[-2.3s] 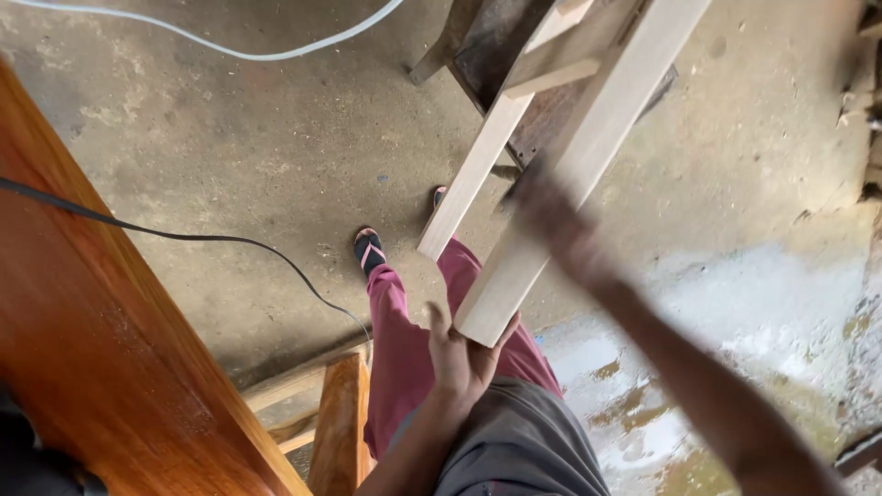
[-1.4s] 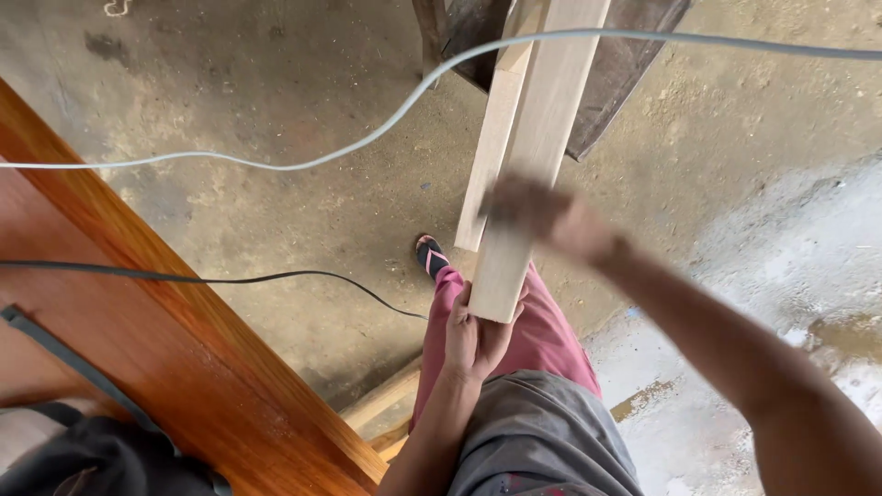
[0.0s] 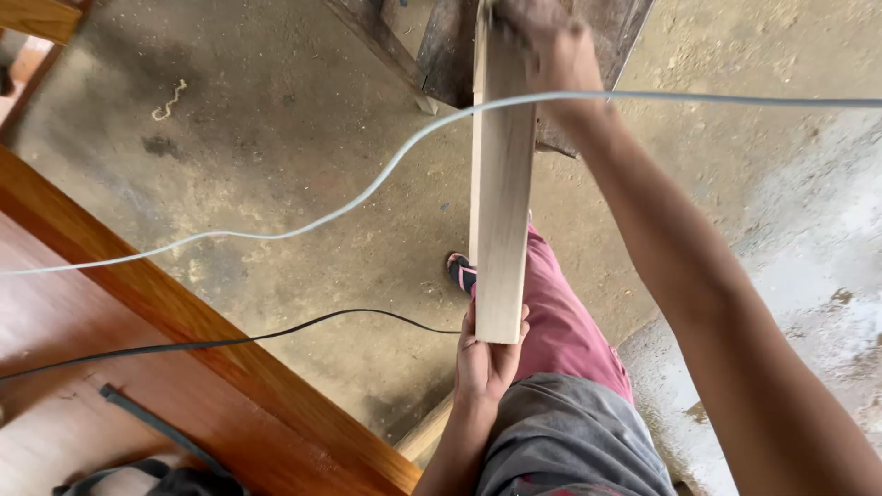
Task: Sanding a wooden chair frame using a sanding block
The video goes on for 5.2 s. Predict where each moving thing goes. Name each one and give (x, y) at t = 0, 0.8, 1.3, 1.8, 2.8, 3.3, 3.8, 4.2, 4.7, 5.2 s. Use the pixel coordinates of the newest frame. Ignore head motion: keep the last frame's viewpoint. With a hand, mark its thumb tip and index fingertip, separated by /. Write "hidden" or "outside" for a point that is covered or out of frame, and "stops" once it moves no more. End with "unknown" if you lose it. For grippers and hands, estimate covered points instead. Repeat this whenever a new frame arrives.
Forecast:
pale wooden chair back frame: (506, 96) (507, 53) (517, 55) (515, 48) outside outside outside outside outside outside
dark sanding block: (513, 17) (508, 218) (510, 288) (522, 57) outside (499, 72) (482, 117) outside outside outside
left hand: (472, 300)/(491, 284) (476, 227)/(458, 195) (481, 240)/(467, 207) (488, 241)/(465, 208) (504, 265)/(447, 224) (518, 242)/(463, 220) (530, 161)/(446, 148) (535, 28)/(441, 36) outside outside
right hand: (523, 53)/(501, 20) (510, 225)/(507, 192) (510, 299)/(509, 257) (530, 146)/(521, 93) outside (549, 57)/(509, 48) (534, 73)/(482, 95) outside outside outside

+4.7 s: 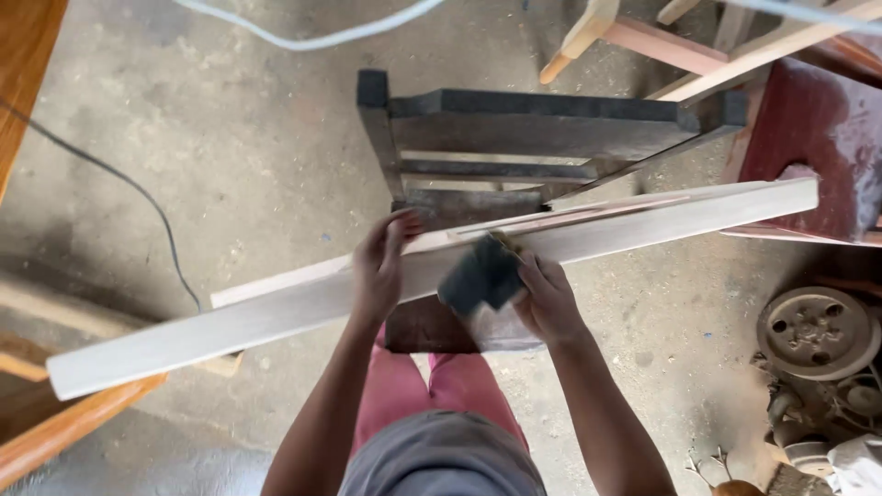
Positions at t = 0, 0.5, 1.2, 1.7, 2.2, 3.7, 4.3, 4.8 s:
pale wooden chair back frame: (448, 259) (448, 259) (451, 263) (455, 261) (444, 272) (520, 256) (547, 249) (552, 243)
dark sanding block: (481, 277) (490, 253) (592, 233) (729, 192) (703, 203) (567, 254) (679, 234) (716, 228)
left hand: (402, 228)/(417, 213) (478, 253)/(476, 230) (418, 291)/(409, 248) (430, 291)/(409, 252) (413, 294)/(402, 257) (507, 271)/(511, 236) (496, 271)/(507, 238) (498, 265)/(511, 234)
right hand: (524, 253)/(516, 283) (526, 231)/(492, 222) (573, 239)/(573, 222) (707, 185)/(717, 171) (690, 202)/(694, 192) (557, 272)/(564, 260) (672, 236)/(709, 223) (720, 224)/(691, 232)

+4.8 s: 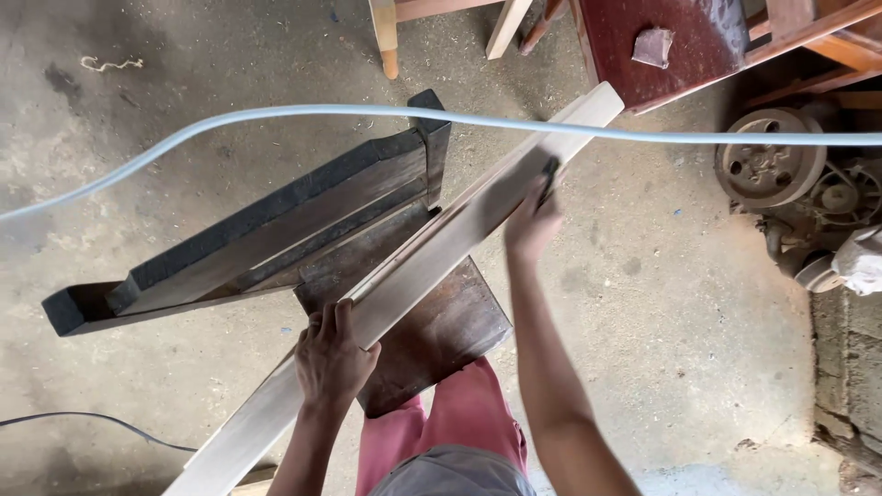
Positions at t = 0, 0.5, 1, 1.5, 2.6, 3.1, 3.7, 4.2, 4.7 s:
pale wooden chair back frame: (402, 282) (407, 278) (382, 302) (352, 345) (372, 338) (372, 345) (358, 372) (318, 344) (296, 378)
dark sanding block: (547, 176) (633, 97) (420, 271) (563, 186) (562, 218) (497, 295) (485, 269) (410, 251) (407, 258)
left hand: (361, 335)/(350, 306) (366, 336)/(350, 307) (369, 332)/(353, 306) (345, 391)/(329, 373) (373, 400)/(366, 397) (387, 408)/(371, 398) (393, 391)/(373, 386) (365, 349)/(298, 318) (239, 452)/(186, 441)
right hand: (547, 172)/(531, 191) (622, 107)/(600, 122) (440, 276)/(422, 253) (551, 204)/(545, 191) (538, 241)/(531, 221) (513, 330)/(479, 307) (493, 296)/(491, 255) (416, 267)/(404, 242) (413, 276)/(403, 246)

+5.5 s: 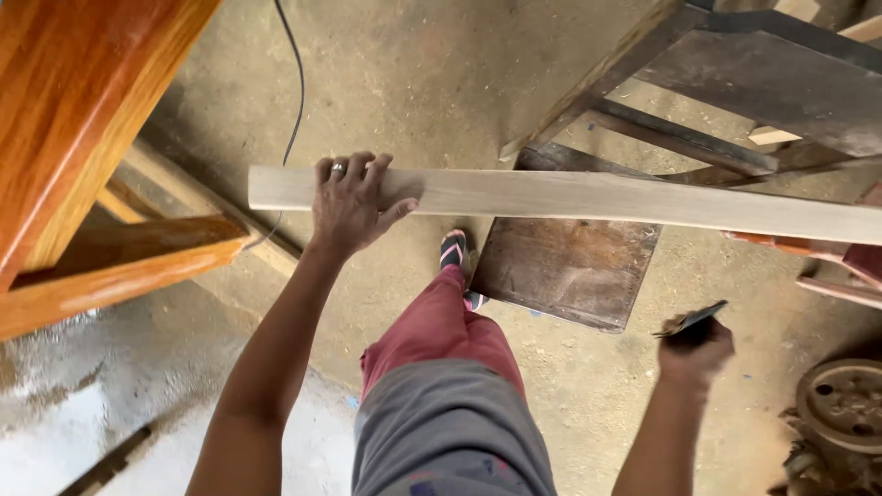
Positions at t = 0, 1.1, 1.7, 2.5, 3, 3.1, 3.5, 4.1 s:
pale wooden chair back frame: (606, 197) (559, 189) (588, 193) (573, 196) (577, 194) (583, 200) (577, 194) (579, 191)
dark sanding block: (692, 325) (629, 204) (631, 208) (455, 213) (524, 211) (456, 215) (534, 215) (623, 215)
left hand: (416, 206)/(389, 160) (427, 177)/(401, 188) (427, 178)/(401, 189) (413, 174)/(392, 183) (424, 176)/(397, 186) stops
right hand: (709, 321)/(703, 313) (680, 208)/(670, 218) (672, 213)/(670, 229) (511, 231)/(509, 224) (569, 235)/(568, 226) (497, 234)/(500, 223) unknown

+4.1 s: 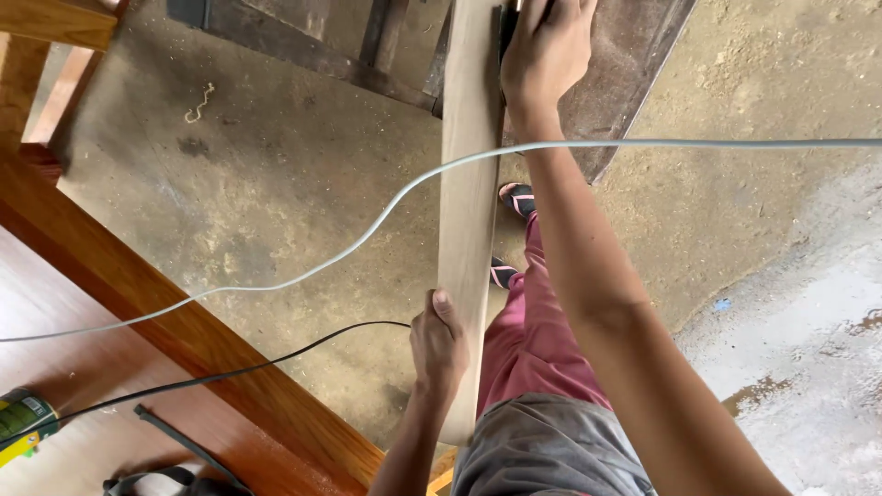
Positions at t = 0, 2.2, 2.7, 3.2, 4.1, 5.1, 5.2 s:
pale wooden chair back frame: (473, 90) (469, 36) (495, 16) (503, 29) outside outside outside
dark sanding block: (509, 30) outside outside outside outside outside outside
left hand: (440, 295)/(451, 307) (428, 293)/(443, 309) (443, 305)/(456, 318) (458, 302)/(449, 304) (523, 58)/(451, 61) outside outside
right hand: outside/(545, 12) outside outside outside outside unknown

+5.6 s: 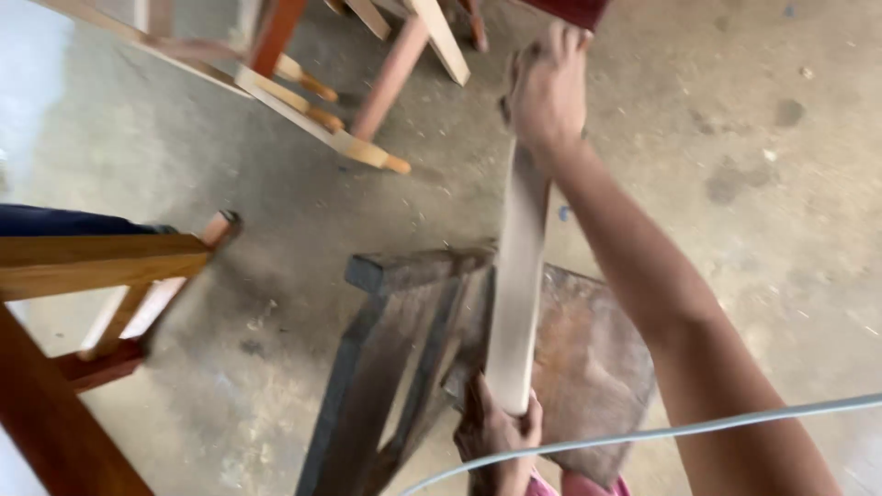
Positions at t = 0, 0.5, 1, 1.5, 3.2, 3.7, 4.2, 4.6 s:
pale wooden chair back frame: (507, 386) (509, 370) (505, 379) (515, 366) (470, 416) (471, 432) (553, 465) (570, 436)
dark sanding block: (521, 83) (512, 307) (539, 147) (551, 104) hidden hidden outside outside
left hand: (533, 395)/(481, 370) (488, 378)/(476, 351) (486, 383)/(469, 357) (496, 381)/(479, 355) unknown
right hand: (523, 57)/(526, 77) (534, 293)/(516, 291) (570, 96)/(556, 122) (572, 71)/(576, 88) (492, 405)/(494, 357) (470, 418)/(475, 377) (648, 489)/(606, 445) (672, 441)/(678, 441)

